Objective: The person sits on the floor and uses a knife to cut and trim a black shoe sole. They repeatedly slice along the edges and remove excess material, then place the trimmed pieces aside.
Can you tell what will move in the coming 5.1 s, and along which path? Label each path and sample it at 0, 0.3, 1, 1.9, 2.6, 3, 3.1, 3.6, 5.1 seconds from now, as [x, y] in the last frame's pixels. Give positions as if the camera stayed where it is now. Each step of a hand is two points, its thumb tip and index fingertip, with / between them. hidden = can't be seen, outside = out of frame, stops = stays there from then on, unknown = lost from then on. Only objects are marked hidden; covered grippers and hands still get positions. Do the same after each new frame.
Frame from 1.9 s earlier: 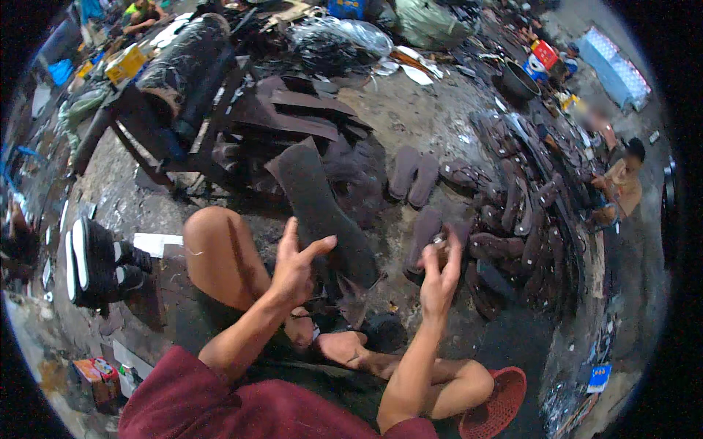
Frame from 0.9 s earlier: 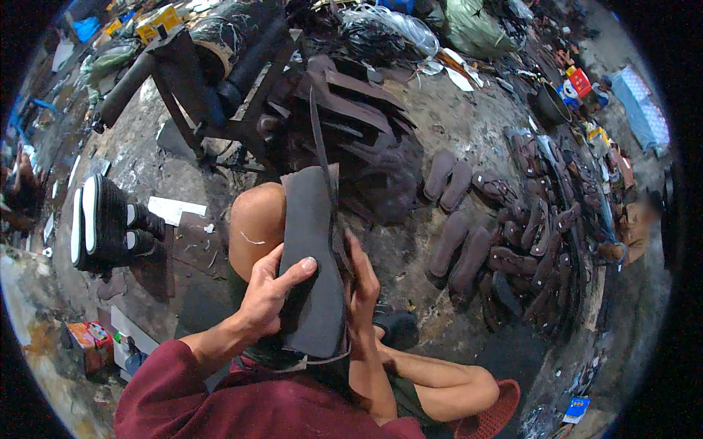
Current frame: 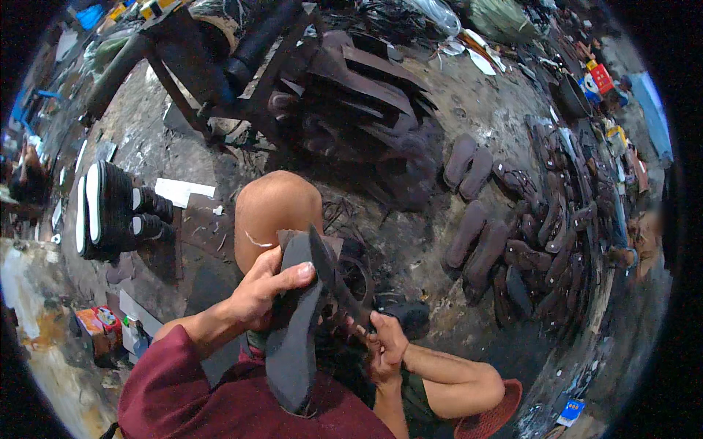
long curved knife: [338, 288] [315, 249] [463, 235] [428, 296] [388, 314] [320, 256] [314, 259] [351, 249] [336, 286]
black shoe sole: [294, 324] [301, 331] [337, 231] [348, 192] [341, 234] [323, 230] [317, 234] [330, 247] [312, 336]
left hand: [311, 266]/[320, 259] [334, 291]/[341, 275] [348, 195]/[337, 162] [383, 203]/[396, 200] [368, 285]/[376, 265] [344, 300]/[338, 271] [338, 297]/[337, 271] [356, 311]/[347, 278] [329, 302]/[333, 291]
right hand: [367, 333]/[370, 314] [394, 308]/[383, 279] [394, 314]/[407, 265] [413, 323]/[431, 304] [408, 350]/[415, 326] [374, 326]/[377, 298] [373, 334]/[376, 308] [383, 316]/[382, 295] [410, 336]/[407, 311]

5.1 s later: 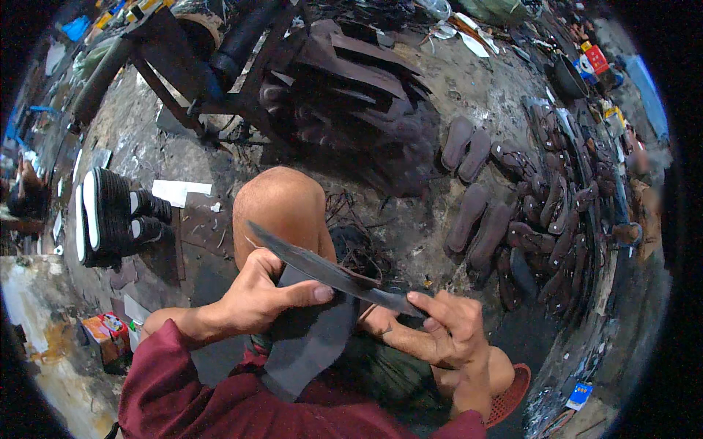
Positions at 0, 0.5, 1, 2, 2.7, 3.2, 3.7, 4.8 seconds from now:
long curved knife: [335, 274] [528, 208] [402, 286] [496, 246] [504, 247] [493, 245] [429, 116] [479, 207]
black shoe sole: [311, 327] [306, 97] [343, 208] [341, 236] [444, 195] [470, 215] stops
left hand: [327, 291]/[331, 279] [295, 197]/[286, 168] [372, 242]/[372, 231] [320, 183]/[311, 137] [355, 186]/[351, 157] [365, 211]/[364, 184] [368, 206]/[369, 185] [381, 256]/[384, 209]
right hand: [414, 323]/[410, 297] [481, 293]/[471, 267] [433, 347]/[436, 328] [399, 311]/[404, 294] [451, 252]/[456, 246] [462, 245]/[461, 246] [396, 131]/[397, 142] [411, 258]/[431, 249]

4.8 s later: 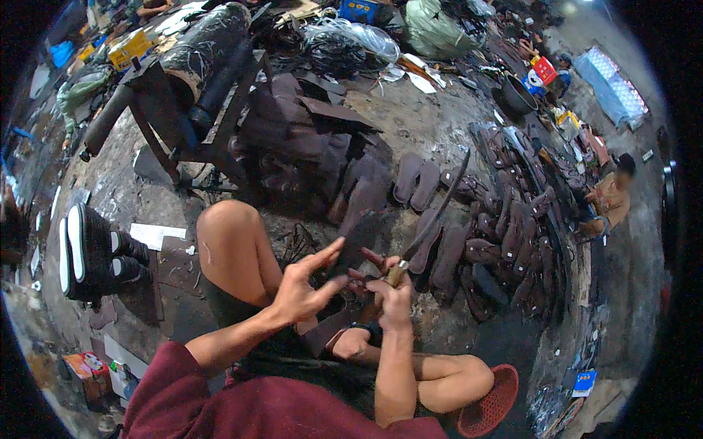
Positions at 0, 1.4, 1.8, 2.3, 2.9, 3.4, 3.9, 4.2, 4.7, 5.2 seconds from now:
long curved knife: [426, 228] [345, 330] [314, 272] [289, 238] [280, 185] [314, 130] [393, 231] [323, 321] [302, 272] [334, 186]
black shoe sole: [346, 247] [286, 243] [279, 246] [272, 243] [284, 241] [290, 253] [289, 301] [275, 319] [284, 322] [293, 298]
black shoe sole: [370, 239] [336, 219] [329, 229] [324, 225] [334, 219] [354, 201] stops
left hand: [342, 278]/[341, 238] [309, 267]/[260, 233] [299, 282]/[256, 237] [291, 279]/[252, 234] [304, 281]/[260, 237] [297, 291]/[257, 248] [285, 251]/[295, 249] [275, 263]/[289, 264] [295, 283]/[304, 278] [260, 259]/[302, 252]
right hand: [371, 280]/[388, 271] [362, 365]/[364, 348] [346, 329]/[345, 317] [346, 309]/[345, 289] [304, 257]/[312, 236] [329, 183]/[327, 171] [357, 321]/[369, 291] [362, 361]/[358, 344] [368, 317]/[365, 293] [380, 253]/[365, 232]

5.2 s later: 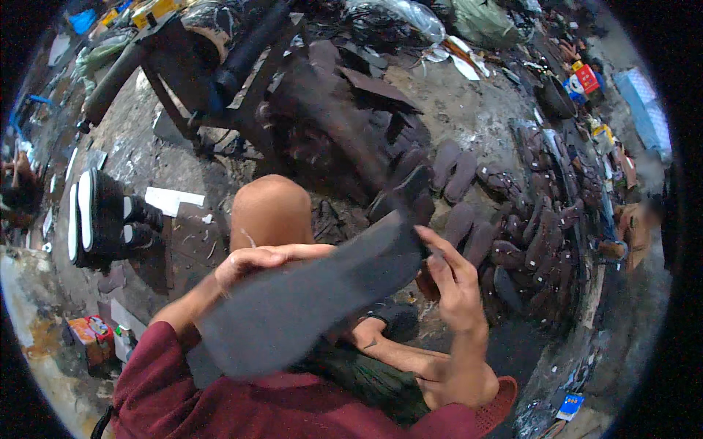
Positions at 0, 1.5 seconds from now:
long curved knife: [371, 170] [422, 225]
black shoe sole: [313, 296] [314, 253]
left hand: [278, 252]/[326, 242] [309, 258]/[304, 230]
right hand: [416, 253]/[401, 227] [348, 329]/[380, 281]

